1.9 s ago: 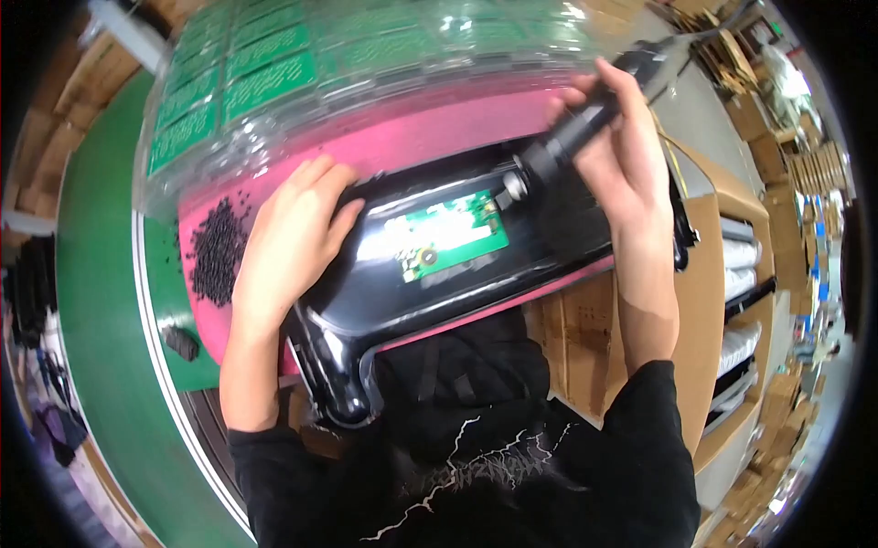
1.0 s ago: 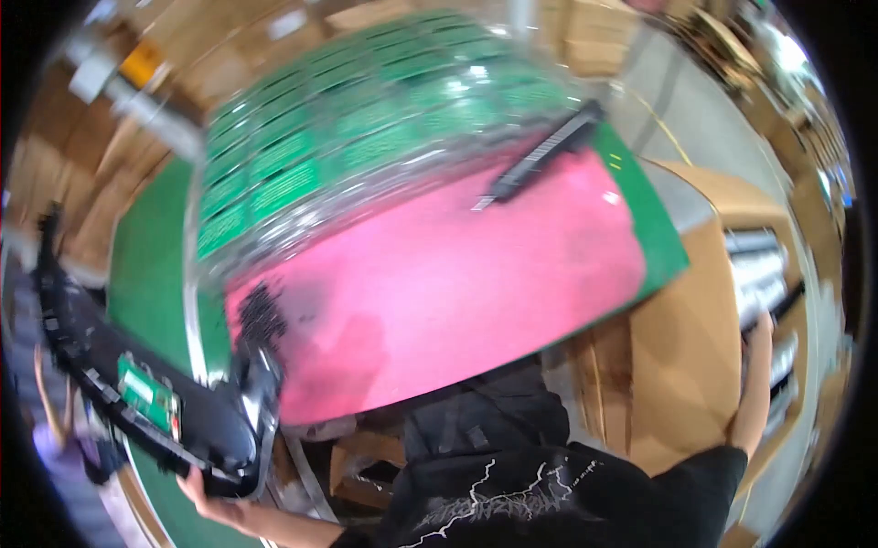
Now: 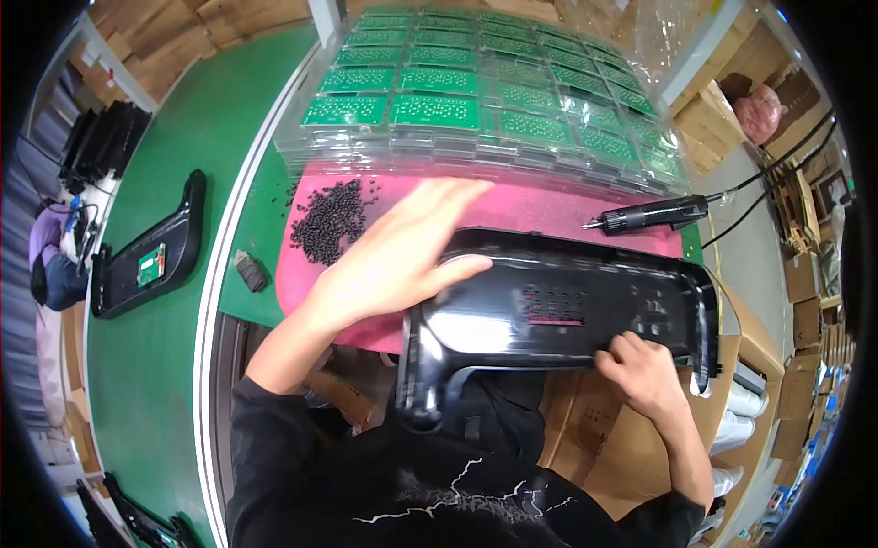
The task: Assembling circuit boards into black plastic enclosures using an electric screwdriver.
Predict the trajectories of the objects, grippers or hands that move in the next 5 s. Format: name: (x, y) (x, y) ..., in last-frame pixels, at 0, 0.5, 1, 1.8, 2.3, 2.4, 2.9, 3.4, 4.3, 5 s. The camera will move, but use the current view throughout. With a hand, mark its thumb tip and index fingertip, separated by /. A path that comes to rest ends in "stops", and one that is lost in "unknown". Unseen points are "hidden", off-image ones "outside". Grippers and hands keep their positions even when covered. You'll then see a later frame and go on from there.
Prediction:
black plastic enclosure: (556, 308) (528, 297) (520, 307) stops
green circuit board: hidden (608, 115) (580, 100) (533, 344) (510, 294) (509, 294) (501, 296) (520, 297) (519, 277) (519, 277)
black electric screwdriver: (652, 215) (652, 215) (652, 215) (652, 215) (652, 215) (652, 215) (652, 215) (652, 215) (628, 162) (602, 211)
left hand: (480, 262)/(485, 187) (473, 234)/(475, 214) (477, 210)/(495, 159) (478, 324)/(521, 265) (466, 308)/(476, 252) (466, 308)/(477, 251) (455, 300)/(471, 244) (460, 298)/(471, 241) (355, 183)/(358, 179) (478, 224)/(485, 209)
right hand: (608, 374)/(608, 364) (592, 115)/(594, 91) (606, 104)/(595, 81) (599, 330)/(596, 312) (556, 315)/(568, 265) (554, 313)/(565, 265) (545, 306)/(554, 262) (551, 316)/(560, 247) (625, 131)/(613, 129) (684, 237)/(635, 142)

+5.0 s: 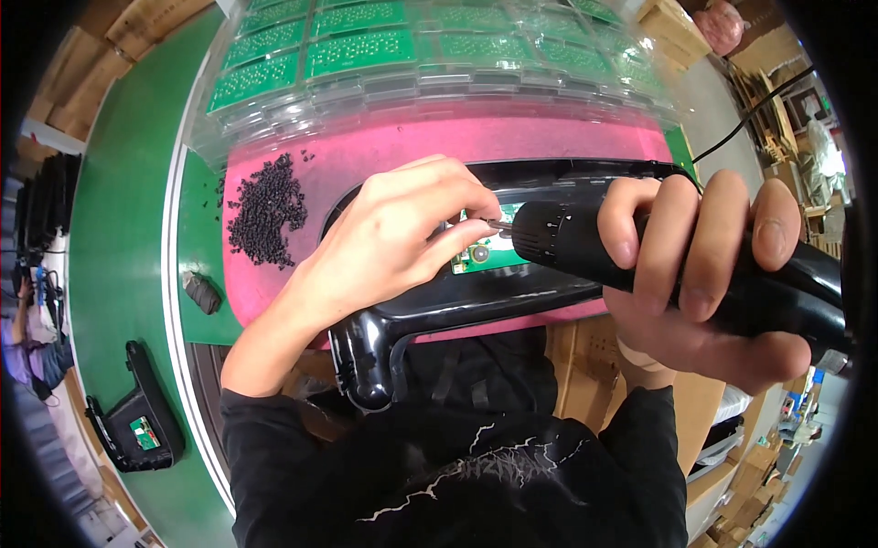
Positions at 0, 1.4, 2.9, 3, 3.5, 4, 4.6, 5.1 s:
black electric screwdriver: (679, 263) (670, 150) (581, 137) (578, 136) (557, 103) (567, 118) (535, 110) (531, 137)
left hand: (475, 226)/(484, 207) (457, 224)/(498, 213) (445, 167)/(466, 125) (443, 168)/(466, 125) (421, 162)/(444, 128) (430, 170)/(450, 136) (426, 155)/(438, 136) (466, 193)/(479, 164)
right hand: (779, 424)/(784, 256) (660, 138)/(633, 122) (594, 127)/(544, 101) (584, 129)/(535, 103) (461, 125)/(467, 109) (541, 116)/(509, 93) (453, 139)/(452, 111) (749, 192)/(650, 91)

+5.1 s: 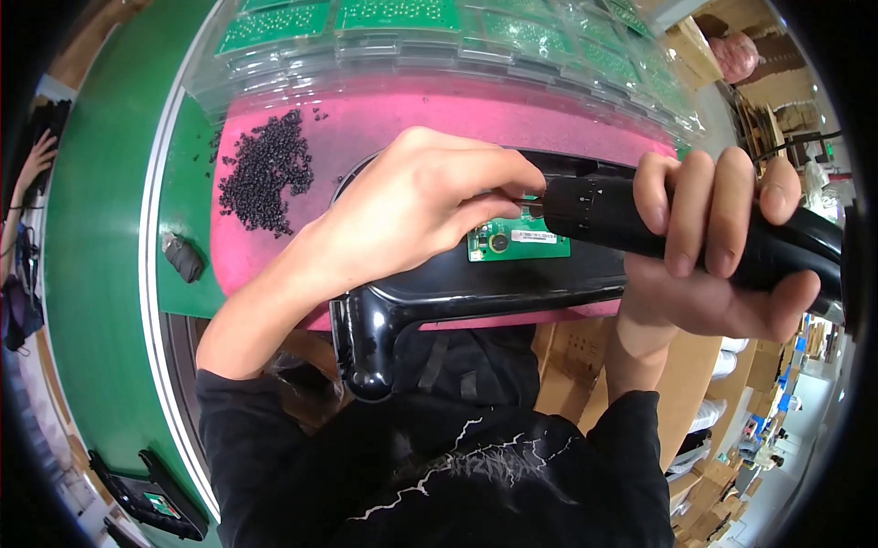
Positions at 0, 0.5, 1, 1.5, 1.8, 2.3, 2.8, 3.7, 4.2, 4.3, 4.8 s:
black plastic enclosure: (516, 251) (516, 251) (516, 251) (516, 251) (516, 251) (516, 251) (516, 251) (516, 251) (516, 251) (516, 251) (564, 243)
green circuit board: (519, 230) (519, 230) (519, 230) (519, 230) (519, 230) (519, 230) (519, 230) (519, 230) (519, 230) (519, 230) (499, 235)
black electric screwdriver: (686, 226) (702, 273) (684, 267) (660, 274) (661, 276) (661, 233) (718, 328) (722, 265) (730, 242) (707, 205) (672, 149)
left hand: (507, 206)/(529, 178) (559, 265)/(566, 249) (528, 178)/(500, 181) (507, 189)/(493, 165) (505, 201)/(492, 181) (518, 216)/(502, 195) (534, 267)/(546, 253) (469, 150)/(483, 105) (489, 150)/(509, 116) (496, 146)/(504, 106) (465, 184)/(474, 168)
right hand: (811, 320)/(780, 210) (821, 374)/(820, 295) (744, 334)/(693, 246) (638, 379)/(620, 266) (580, 412)/(573, 278) (562, 355)/(579, 279) (771, 480)/(807, 374) (739, 307)/(724, 247) (770, 305)/(718, 240) (772, 193)/(734, 170) (776, 291)/(788, 277)

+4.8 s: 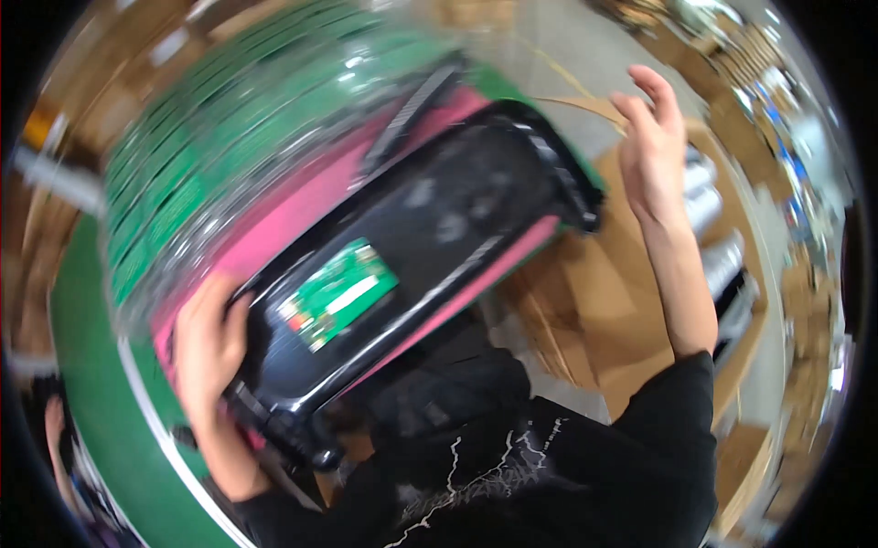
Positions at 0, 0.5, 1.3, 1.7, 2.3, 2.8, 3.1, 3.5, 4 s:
black plastic enclosure: (405, 253) outside hidden hidden (109, 494) stops
black plastic enclosure: hidden (732, 333) (708, 312) (751, 294) (486, 248) (370, 259) (364, 260) (371, 261) (361, 272)
green circuit board: (338, 295) hidden hidden hidden (114, 499) stops
green circuit board: (174, 206) (174, 206) (174, 206) (174, 206) (174, 206) (174, 206) (167, 185) (154, 183) (251, 236)
left hand: (242, 300)/(240, 287) (142, 372)/(78, 359) unknown
right hand: (613, 94)/(624, 66) (689, 264)/(710, 263) (711, 307)/(724, 309) (791, 251)/(801, 239) (492, 178)/(472, 163) (227, 179)/(197, 146) (156, 178)/(143, 161) (144, 165)/(136, 166) (287, 233)/(209, 235)

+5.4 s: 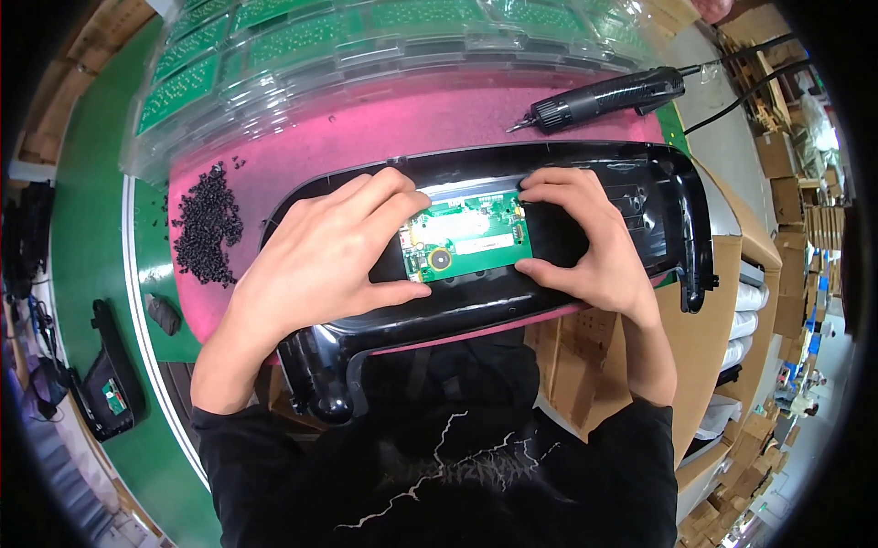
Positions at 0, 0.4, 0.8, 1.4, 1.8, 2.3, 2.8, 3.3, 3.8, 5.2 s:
green circuit board: (466, 236) (461, 235) (462, 237) (480, 228) (466, 191) stops
black electric screwdriver: (604, 100) (604, 100) (604, 100) (604, 100) (604, 100) (561, 13) (503, 9) (475, 43) (606, 45) (534, 29)
left hand: (405, 287)/(418, 205) (399, 287)/(414, 202) (394, 281)/(412, 202) (401, 266)/(405, 189) (227, 127)/(228, 110) (236, 118)/(237, 121) (371, 154)/(372, 134) (377, 154)/(385, 133) (412, 148)/(382, 156) (423, 145)/(421, 134)
right hand: (530, 264)/(531, 199) (527, 262)/(523, 197) (524, 260)/(521, 196) (538, 260)/(529, 168) (658, 86)/(658, 62) outside unknown

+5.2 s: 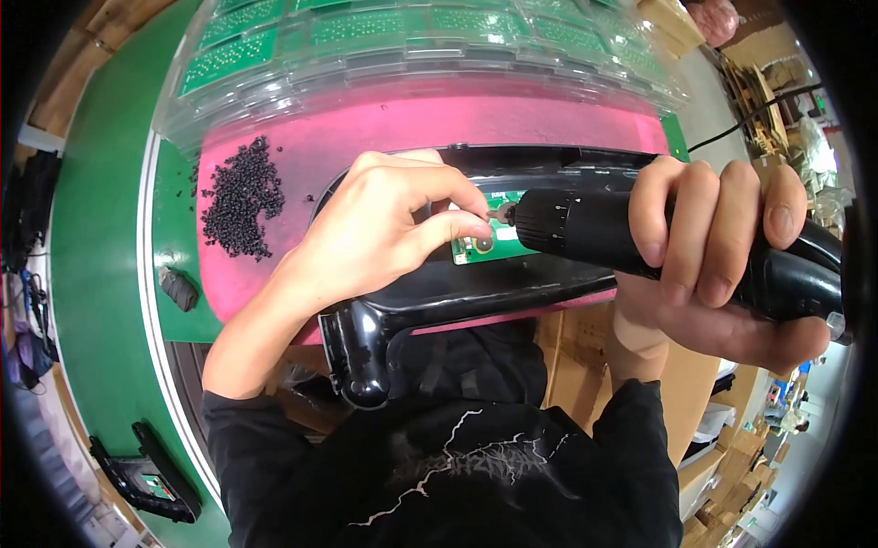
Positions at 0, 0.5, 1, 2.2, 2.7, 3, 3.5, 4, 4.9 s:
black electric screwdriver: (672, 240) (677, 241) (666, 200) (671, 209) (671, 251) (677, 263) (652, 245) (643, 236) (713, 296)
left hand: (481, 229)/(477, 213) (494, 230)/(490, 205) (433, 142)/(440, 134) (453, 200)/(456, 191) (472, 237)/(471, 217) (476, 228)/(482, 214) (451, 183)/(453, 166) (452, 220)/(456, 200) (515, 284)/(529, 238)
right hand: (803, 393)/(786, 234) (809, 410)/(801, 225) (793, 263)/(649, 124) unknown

